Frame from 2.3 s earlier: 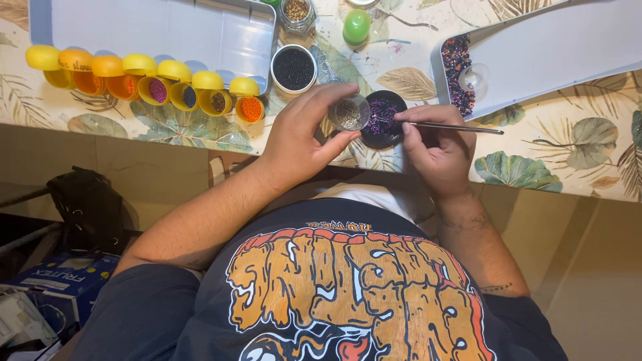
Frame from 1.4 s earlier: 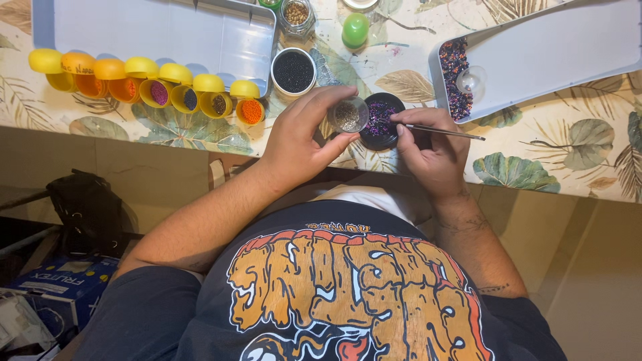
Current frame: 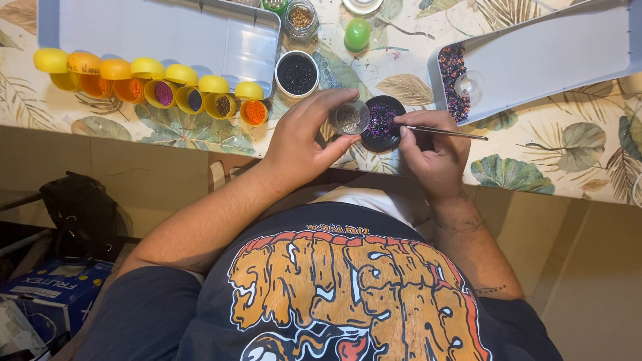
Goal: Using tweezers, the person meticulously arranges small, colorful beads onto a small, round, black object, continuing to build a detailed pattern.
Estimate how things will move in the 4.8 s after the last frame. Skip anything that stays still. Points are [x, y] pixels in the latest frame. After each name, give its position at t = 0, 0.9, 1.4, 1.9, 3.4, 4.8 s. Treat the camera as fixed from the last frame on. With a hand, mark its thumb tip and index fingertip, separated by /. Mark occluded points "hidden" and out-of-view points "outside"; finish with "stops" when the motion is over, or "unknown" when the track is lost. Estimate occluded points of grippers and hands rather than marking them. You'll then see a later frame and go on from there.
metal tweezers: [435, 130] [434, 131] [435, 132] [457, 135] [432, 131] [430, 133]

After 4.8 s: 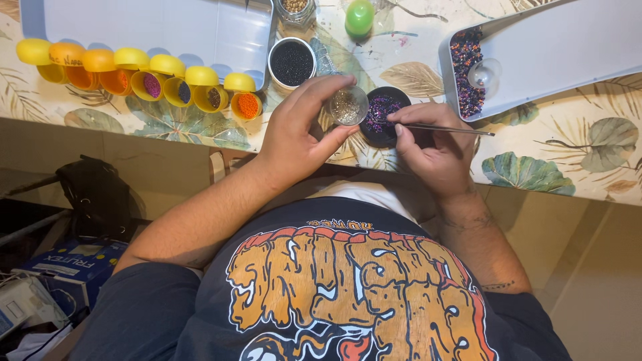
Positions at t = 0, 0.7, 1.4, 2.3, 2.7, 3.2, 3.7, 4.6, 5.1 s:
metal tweezers: [437, 128] [438, 126] [437, 131] [455, 136] [451, 124] [437, 130] [452, 125] [447, 125] [440, 125]
right hand: [395, 122]/[402, 120] [398, 121]/[404, 119] [393, 124]/[400, 122] [401, 124]/[415, 117] [411, 120]/[417, 118] [396, 124]/[403, 123] [411, 120]/[417, 118] [402, 118]/[409, 117] [400, 118]/[404, 117]

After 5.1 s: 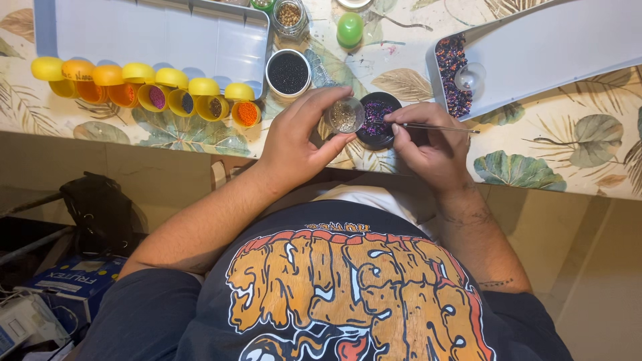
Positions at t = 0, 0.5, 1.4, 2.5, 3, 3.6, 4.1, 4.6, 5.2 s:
metal tweezers: [429, 126] [442, 127] [428, 128] [438, 135] [432, 126] [430, 125] [448, 131] [436, 127] [422, 131]
right hand: [391, 121]/[395, 120] [395, 123]/[405, 118] [391, 120]/[397, 120] [391, 127]/[400, 123] [395, 121]/[400, 117] [392, 120]/[397, 118] [400, 124]/[413, 119] [392, 124]/[401, 123] [382, 126]/[389, 125]

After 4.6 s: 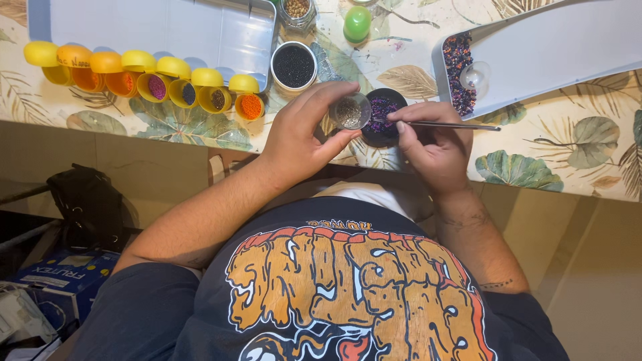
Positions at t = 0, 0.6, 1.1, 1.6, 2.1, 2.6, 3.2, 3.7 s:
metal tweezers: [441, 124] [427, 128] [430, 129] [444, 130] [431, 131] [423, 132] [469, 131] [450, 127]
right hand: [398, 121]/[406, 120] [387, 123]/[394, 121] [390, 123]/[395, 122] [395, 123]/[408, 116] [391, 123]/[398, 123] [384, 123]/[389, 122] [417, 119]/[427, 118] [406, 120]/[415, 120]

